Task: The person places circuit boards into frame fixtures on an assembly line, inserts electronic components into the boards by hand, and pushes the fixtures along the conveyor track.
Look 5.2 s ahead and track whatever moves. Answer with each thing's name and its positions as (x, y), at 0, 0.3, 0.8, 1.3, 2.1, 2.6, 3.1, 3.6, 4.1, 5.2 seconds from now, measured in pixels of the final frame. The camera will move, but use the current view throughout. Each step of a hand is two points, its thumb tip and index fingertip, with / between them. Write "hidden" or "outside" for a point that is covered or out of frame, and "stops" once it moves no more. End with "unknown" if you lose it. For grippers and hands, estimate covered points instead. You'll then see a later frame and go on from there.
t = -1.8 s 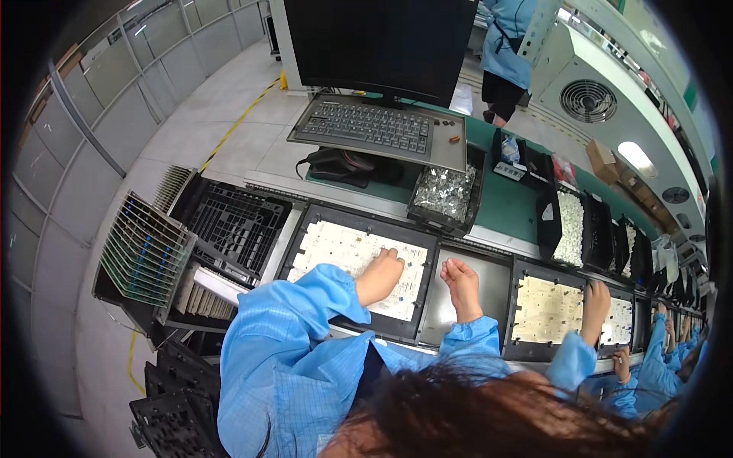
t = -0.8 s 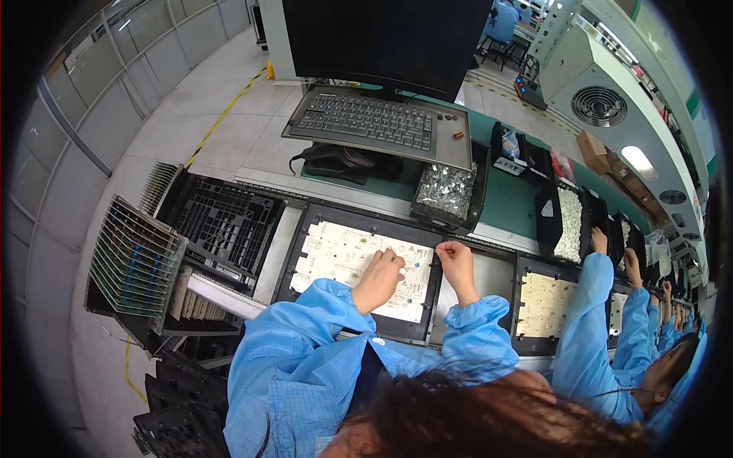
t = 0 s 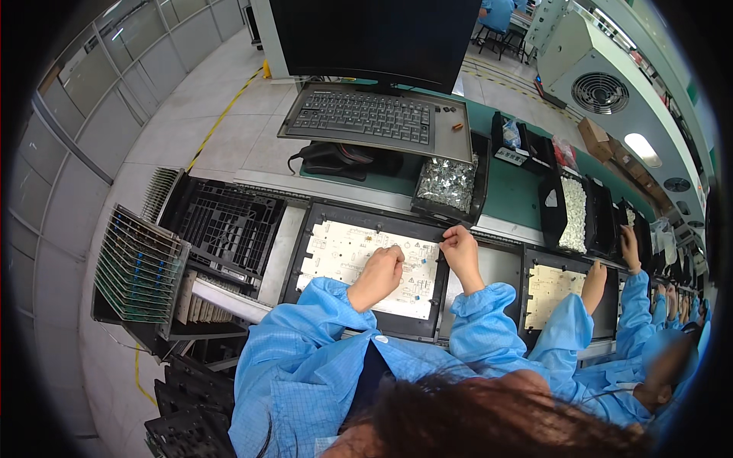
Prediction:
left hand: (398, 265)/(399, 260) (397, 262)/(402, 256) (391, 261)/(396, 257) (386, 246)/(389, 242) (381, 247)/(380, 245) (392, 246)/(394, 242) (417, 244)/(418, 244) (422, 243)/(424, 229) (412, 273)/(416, 269) (401, 277)/(403, 272)
right hand: (443, 244)/(447, 237) (444, 244)/(448, 237) (444, 243)/(450, 237) (443, 241)/(443, 234) (435, 246)/(438, 237) (414, 267)/(417, 262) (455, 254)/(454, 253) (454, 249)/(454, 244) (441, 244)/(443, 236) (428, 263)/(430, 260)

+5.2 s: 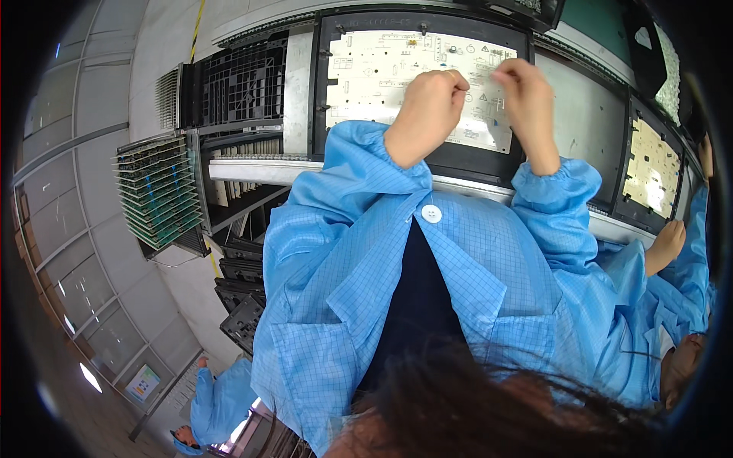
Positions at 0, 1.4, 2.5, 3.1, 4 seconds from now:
left hand: (461, 92)/(463, 85) (466, 88)/(466, 77) (454, 77)/(454, 78) (485, 94)/(489, 93) (496, 103)/(497, 96)
right hand: (498, 74)/(499, 70) (519, 102)/(518, 96) (484, 90)/(484, 84) (520, 103)/(521, 97) (553, 111)/(559, 106)

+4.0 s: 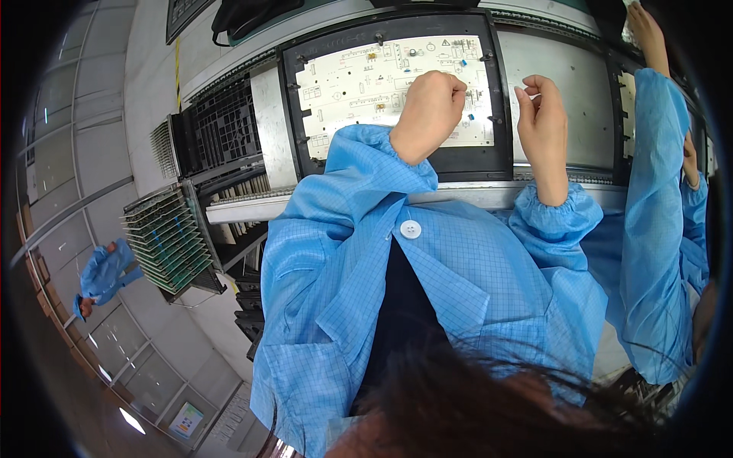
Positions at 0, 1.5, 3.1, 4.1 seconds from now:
black frame fixture: (396, 98) (473, 85) (573, 105) (573, 105)
white circuit board: (396, 95) (475, 80) (575, 103) (575, 103)
black frame fixture: hidden hidden (256, 349) (343, 86)
left hand: (461, 94)/(461, 87) (355, 145)/(365, 115) (277, 357)/(267, 373) (237, 119)/(245, 108)
right hand: (521, 88)/(528, 80) (388, 142)/(384, 132) (292, 318)/(268, 296) (410, 113)/(434, 81)

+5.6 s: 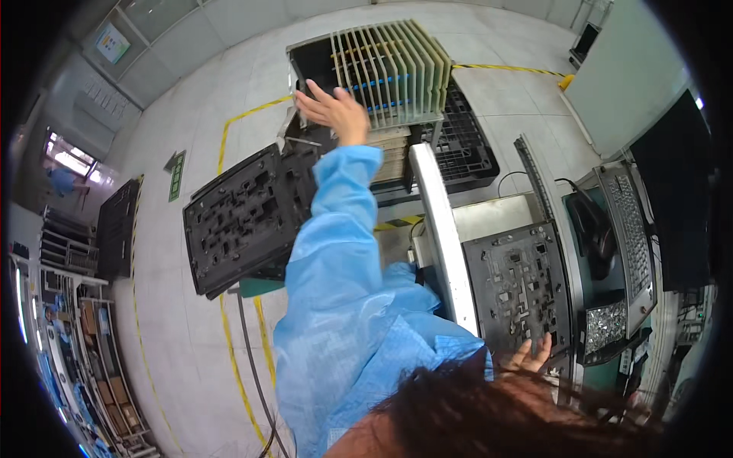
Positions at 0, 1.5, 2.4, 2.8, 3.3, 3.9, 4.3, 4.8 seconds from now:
black frame fixture: (518, 300) (525, 316) stops
white circuit board: hidden (596, 224) (535, 303) (518, 308) (526, 311) (524, 317) stops
left hand: (345, 91)/(322, 81) (508, 183)/(503, 133) (538, 235)/(547, 223) (523, 241)/(535, 234) (496, 283)/(525, 283) (463, 289)/(481, 292) (471, 299)/(487, 303) (466, 311)/(487, 321)
right hand: (531, 340)/(549, 333) (544, 308)/(572, 289) (552, 358)/(579, 348) (538, 362)/(563, 351) (530, 382)/(546, 368) (541, 360)/(544, 357) (510, 375)/(520, 370) (507, 377)/(520, 374)

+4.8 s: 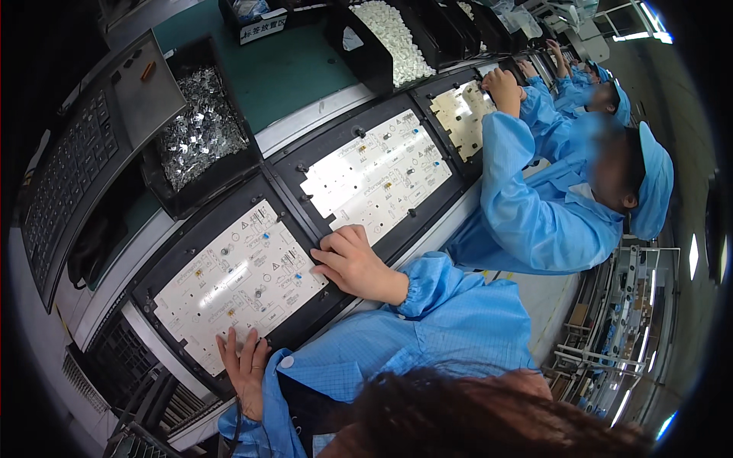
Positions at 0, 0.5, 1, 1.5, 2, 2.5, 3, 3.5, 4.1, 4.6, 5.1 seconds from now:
left hand: (267, 361)/(266, 341) (260, 359)/(265, 338) (215, 361)/(210, 352) (226, 369)/(212, 359) (229, 367)/(224, 356) (216, 353)/(212, 349) (179, 312)/(173, 299) (179, 296)/(168, 291) (180, 286)/(174, 277) (160, 266)/(155, 256) (176, 259)/(174, 256)
right hand: (323, 270)/(314, 255) (316, 296)/(305, 285) (328, 295)/(329, 291) (307, 291)/(301, 281) (279, 331)/(269, 321) (278, 319)/(269, 311) (279, 318)/(275, 310) (277, 301)/(275, 298) (279, 291)/(278, 287) (301, 260)/(294, 252) (252, 216)/(241, 208)

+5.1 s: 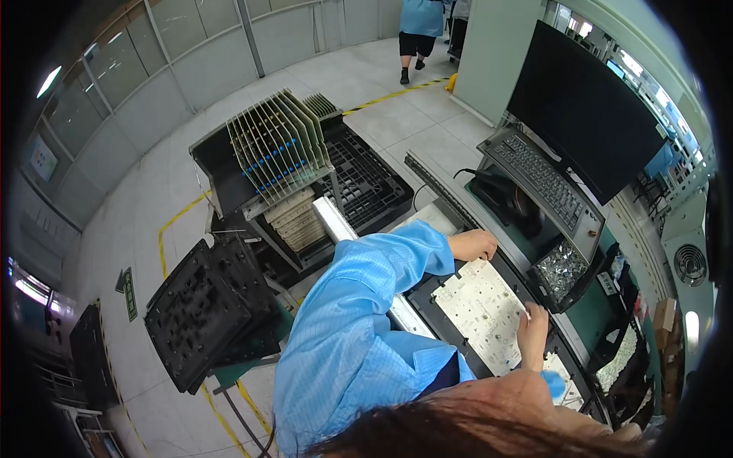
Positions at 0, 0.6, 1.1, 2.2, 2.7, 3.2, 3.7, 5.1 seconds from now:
black frame fixture: (483, 316) (483, 316) (483, 316) (483, 316) (483, 316) (489, 327) (483, 319) (462, 295)
white circuit board: (483, 315) (483, 315) (483, 315) (483, 315) (483, 315) (491, 326) (484, 317) (465, 293)
left hand: (485, 261)/(486, 260) (480, 295)/(493, 276) (476, 313)/(493, 280) (500, 213)/(553, 263) (455, 230)/(462, 243) (441, 291)/(454, 265) (439, 274)/(447, 256) (487, 302)/(491, 296)
right hand: (523, 314)/(527, 307) (519, 297)/(525, 288) (518, 295)/(518, 295) (545, 339)/(551, 334) (543, 337)/(544, 343) (542, 337)/(542, 341) (561, 291)/(565, 284) (498, 314)/(496, 312)

